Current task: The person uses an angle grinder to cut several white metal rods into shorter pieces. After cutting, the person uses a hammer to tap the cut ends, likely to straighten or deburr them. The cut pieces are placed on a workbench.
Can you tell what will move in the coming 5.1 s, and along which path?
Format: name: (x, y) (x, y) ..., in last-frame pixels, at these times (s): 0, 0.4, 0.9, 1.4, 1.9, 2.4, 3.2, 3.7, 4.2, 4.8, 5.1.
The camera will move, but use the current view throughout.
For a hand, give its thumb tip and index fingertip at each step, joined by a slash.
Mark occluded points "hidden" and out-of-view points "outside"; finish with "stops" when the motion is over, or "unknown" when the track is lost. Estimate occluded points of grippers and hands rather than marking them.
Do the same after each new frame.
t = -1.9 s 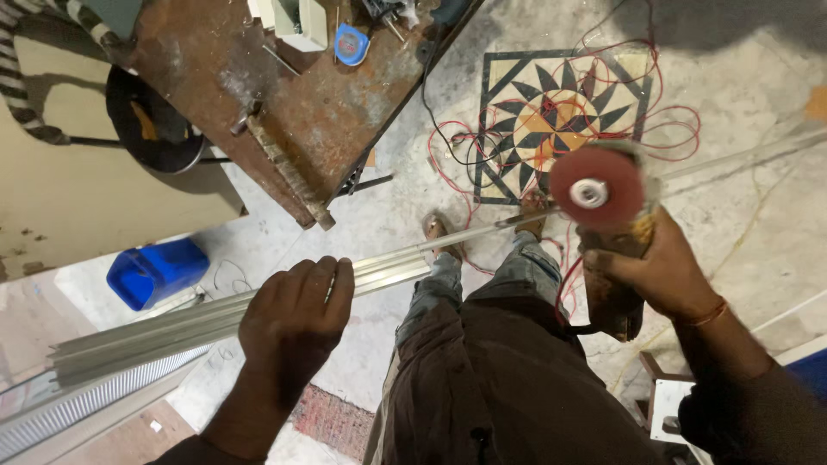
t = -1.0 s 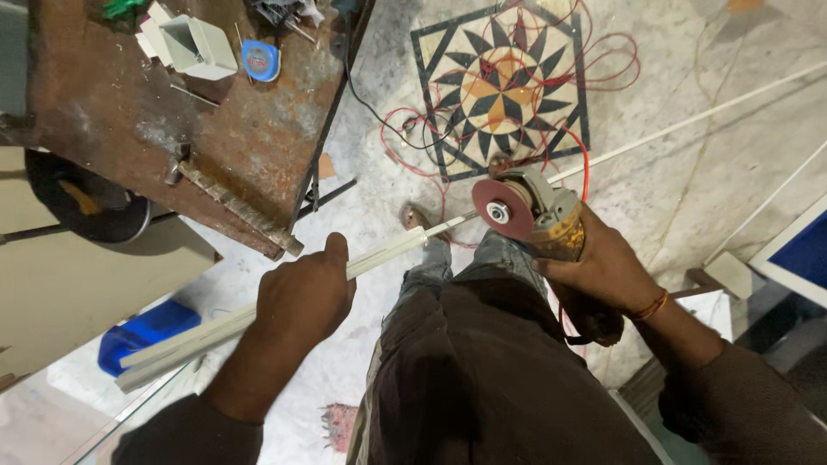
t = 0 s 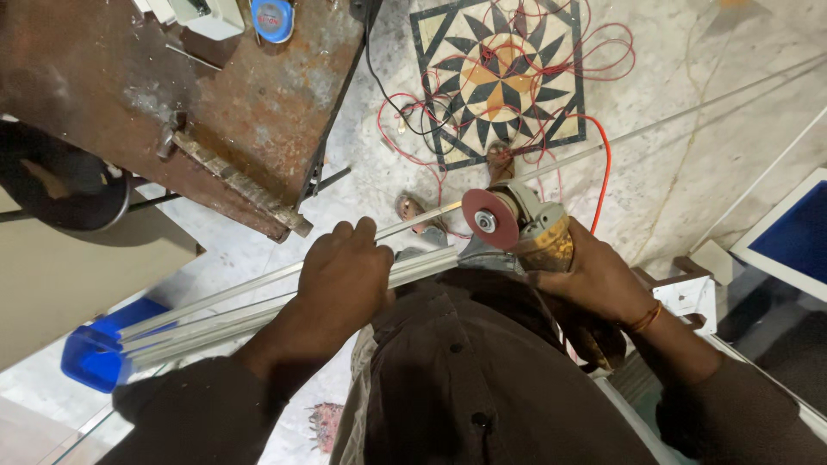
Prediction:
angle grinder with red disc: (545, 245) (539, 245) (537, 244) (537, 239) (536, 238) (542, 235) (681, 173) outside outside (706, 10) (679, 33)
long white metal rods: (450, 208) (441, 210) (441, 205) (443, 204) (444, 206) (447, 204) (547, 216) outside outside outside outside
bunch of short white rod pieces: (284, 310) (290, 303) (291, 298) (295, 295) (296, 297) (296, 290) (382, 315) outside (268, 52) outside outside
left hand: (382, 294)/(376, 272) (391, 267)/(394, 250) (390, 259)/(386, 253) (395, 261)/(394, 254) (399, 267)/(396, 254) (399, 272)/(398, 250) (338, 364)/(350, 320) (300, 33)/outside outside outside outside
right hand: (530, 279)/(539, 221) (521, 277)/(534, 224) (516, 274)/(538, 224) (517, 270)/(544, 221) (515, 268)/(537, 219) (520, 264)/(544, 215) (680, 193)/(629, 127) outside (677, 48)/outside (770, 40)/(600, 27) (720, 74)/(588, 47)

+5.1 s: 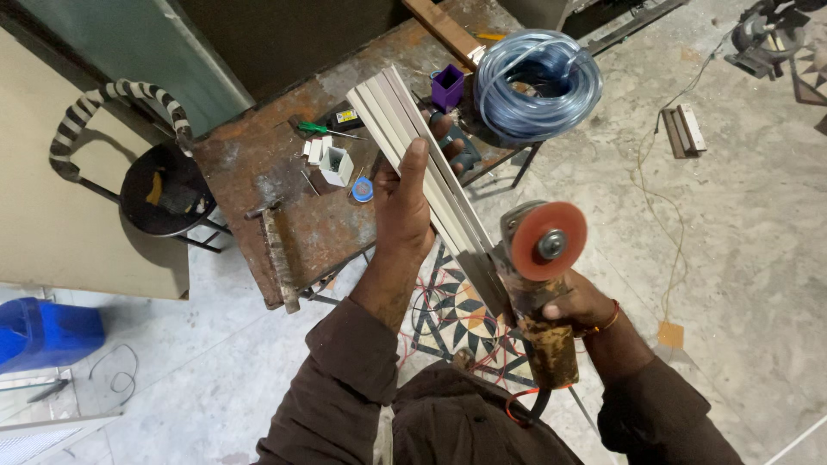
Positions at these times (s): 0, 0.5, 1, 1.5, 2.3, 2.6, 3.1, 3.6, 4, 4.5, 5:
angle grinder with red disc: (540, 292) (533, 292) (534, 285) (535, 280) (580, 254) (539, 292) (589, 231) (557, 279) (590, 254) (583, 268) (563, 278)
long white metal rods: (470, 213) (464, 208) (465, 198) (464, 195) (523, 172) (476, 207) (549, 177) (505, 205) (553, 187) (543, 193) (521, 206)
bunch of short white rod pieces: (433, 200) (431, 202) (414, 201) (411, 205) (407, 259) (444, 196) (451, 298) (456, 191) (435, 283) (429, 275) (427, 230)
left hand: (421, 143)/(429, 123) (413, 146)/(427, 126) (397, 161)/(407, 155) (401, 158)/(408, 151) (367, 229)/(385, 230) (442, 157)/(436, 162) (378, 299)/(395, 294) (460, 141)/(458, 142) (364, 258)/(380, 261) (360, 240)/(366, 242) (373, 158)/(382, 173)
right hand: (548, 314)/(506, 282) (537, 309)/(505, 273) (539, 304)/(508, 265) (540, 299)/(506, 262) (591, 275)/(542, 223) (545, 311)/(508, 277) (603, 245)/(554, 198) (565, 292)/(524, 248) (605, 260)/(554, 218) (600, 286)/(548, 234) (577, 293)/(522, 250)

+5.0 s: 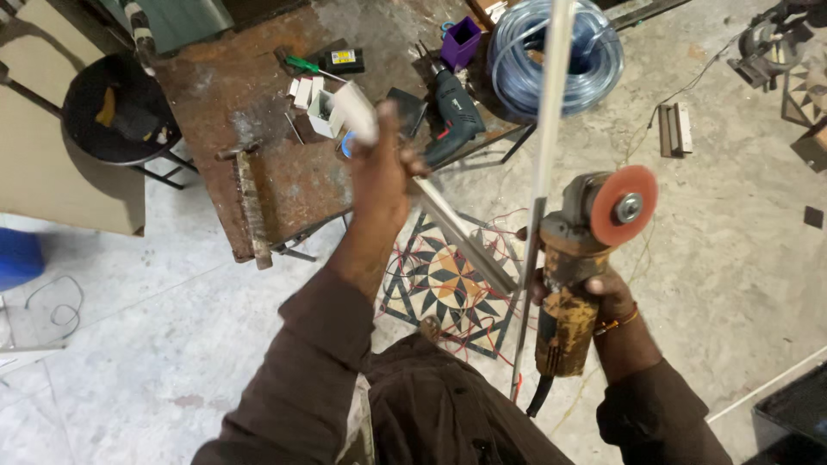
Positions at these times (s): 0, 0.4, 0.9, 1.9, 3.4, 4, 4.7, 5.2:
angle grinder with red disc: (576, 267) (593, 255) (581, 275) (611, 326) (545, 381) (490, 372) (485, 364) (484, 357)
long white metal rods: (543, 187) (557, 191) (549, 199) (443, 250) (421, 314) (438, 331) (440, 322) (439, 320)
bunch of short white rod pieces: (433, 200) (303, 300) (356, 247) stops
left hand: (386, 113)/(392, 131) (250, 277)/(258, 275) (334, 294)/(288, 287) (441, 238)/(428, 234) (357, 316)/(360, 310) (415, 329)/(414, 330) (421, 322)/(419, 326) (421, 324)/(420, 325)
right hand: (592, 285)/(533, 233) (609, 270)/(564, 217) (592, 291)/(550, 234) (614, 343)/(577, 288) (525, 388)/(539, 366) (479, 388)/(486, 372) (472, 380)/(480, 363) (472, 374)/(476, 359)

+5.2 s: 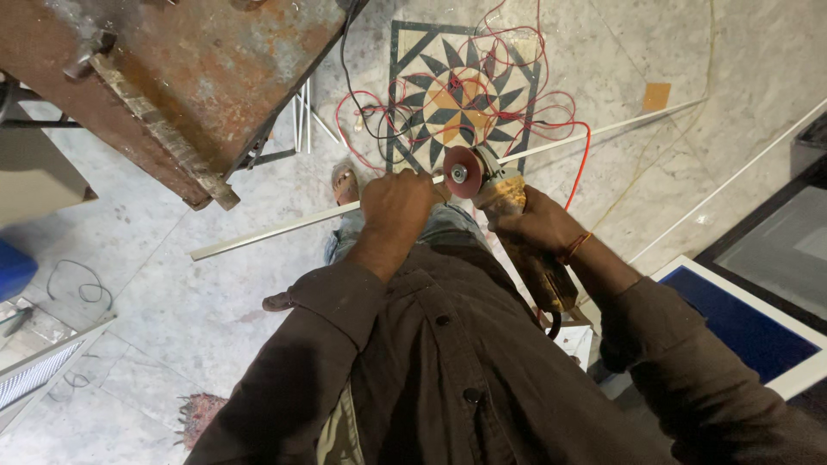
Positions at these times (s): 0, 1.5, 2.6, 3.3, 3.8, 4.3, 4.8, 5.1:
angle grinder with red disc: (504, 200) (504, 201) (589, 157) (588, 121) (517, 131) (480, 132) (475, 143) (473, 150)
long white metal rods: (439, 178) (443, 179) (485, 158) (449, 71) (181, 66) outside outside (88, 111)
left hand: (419, 193)/(419, 193) (432, 193)/(425, 193) (424, 198)/(419, 170) (353, 116)/(318, 20) unknown
right hand: (496, 226)/(495, 203) (495, 228)/(493, 207) (580, 154)/(561, 120) (580, 143)/(533, 80) (526, 155)/(453, 100) (482, 143)/(428, 109) (480, 156)/(421, 130) (478, 160)/(424, 138)

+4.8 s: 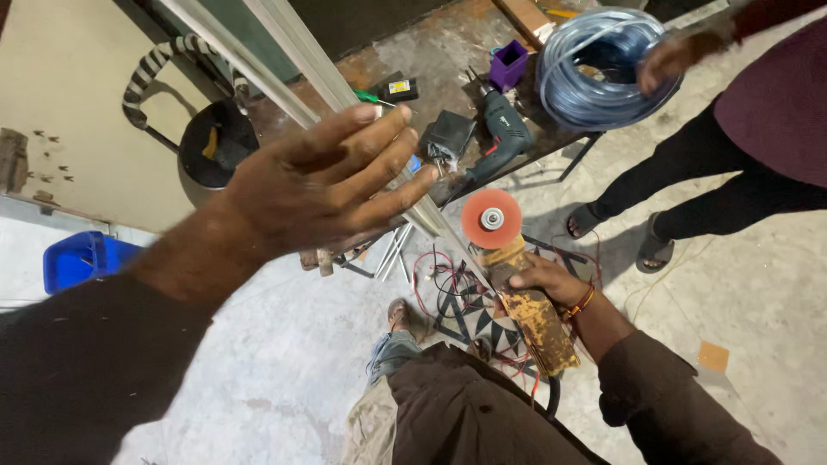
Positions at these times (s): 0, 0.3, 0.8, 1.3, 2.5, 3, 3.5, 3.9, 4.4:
angle grinder with red disc: (514, 278) (512, 280) (604, 319) (549, 376) (547, 376) (547, 374) (545, 371) (541, 373) (549, 379)
long white metal rods: (375, 149) (369, 178) (458, 319) (483, 348) (492, 349) (491, 345) (492, 345) (488, 342) (485, 339)
left hand: (398, 193)/(418, 165) (392, 207)/(393, 198) (413, 322)/(411, 318) (458, 350)/(459, 351) (475, 349)/(475, 352) (474, 350)/(475, 349) (481, 342)/(480, 344) (474, 344)/(474, 345) (465, 342)/(465, 343)
right hand: (514, 280)/(485, 263) (512, 281)/(485, 266) (594, 335)/(603, 305) (543, 391)/(541, 384) (539, 388)/(535, 383) (538, 389)/(539, 382) (536, 385)/(537, 378) (534, 388)/(536, 381) (540, 383)/(535, 375)

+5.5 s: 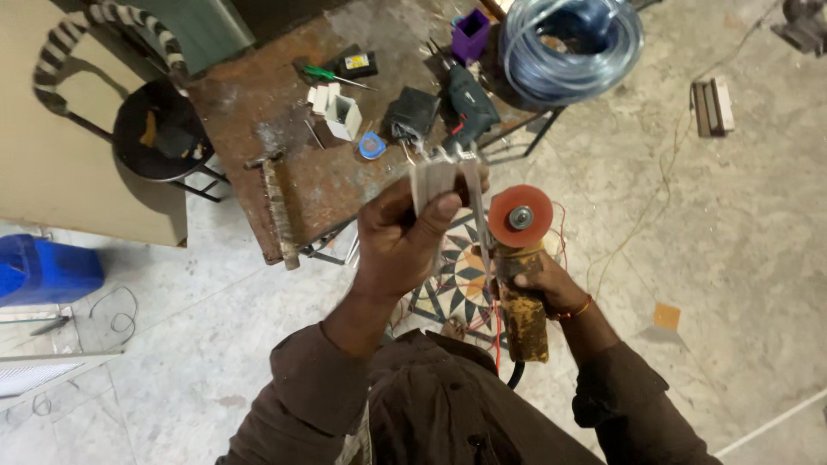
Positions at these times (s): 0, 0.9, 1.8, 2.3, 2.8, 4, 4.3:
angle grinder with red disc: (521, 274) (515, 266) (516, 270) (487, 268) (503, 312) stops
long white metal rods: (452, 194) (345, 178) (339, 166) (270, 214) (390, 358) (412, 336) (410, 331)
left hand: (451, 205)/(463, 177) (227, 102)/(253, 102) (260, 113)/(267, 88) (191, 183)/(135, 176) (295, 358)/(286, 360) (383, 345)/(395, 325) (379, 339)/(392, 316)
right hand: (516, 281)/(486, 248) (512, 271)/(486, 244) (509, 274)/(490, 251) (489, 276)/(462, 261) (493, 329)/(492, 323) (503, 311)/(494, 317) (500, 306)/(492, 312)

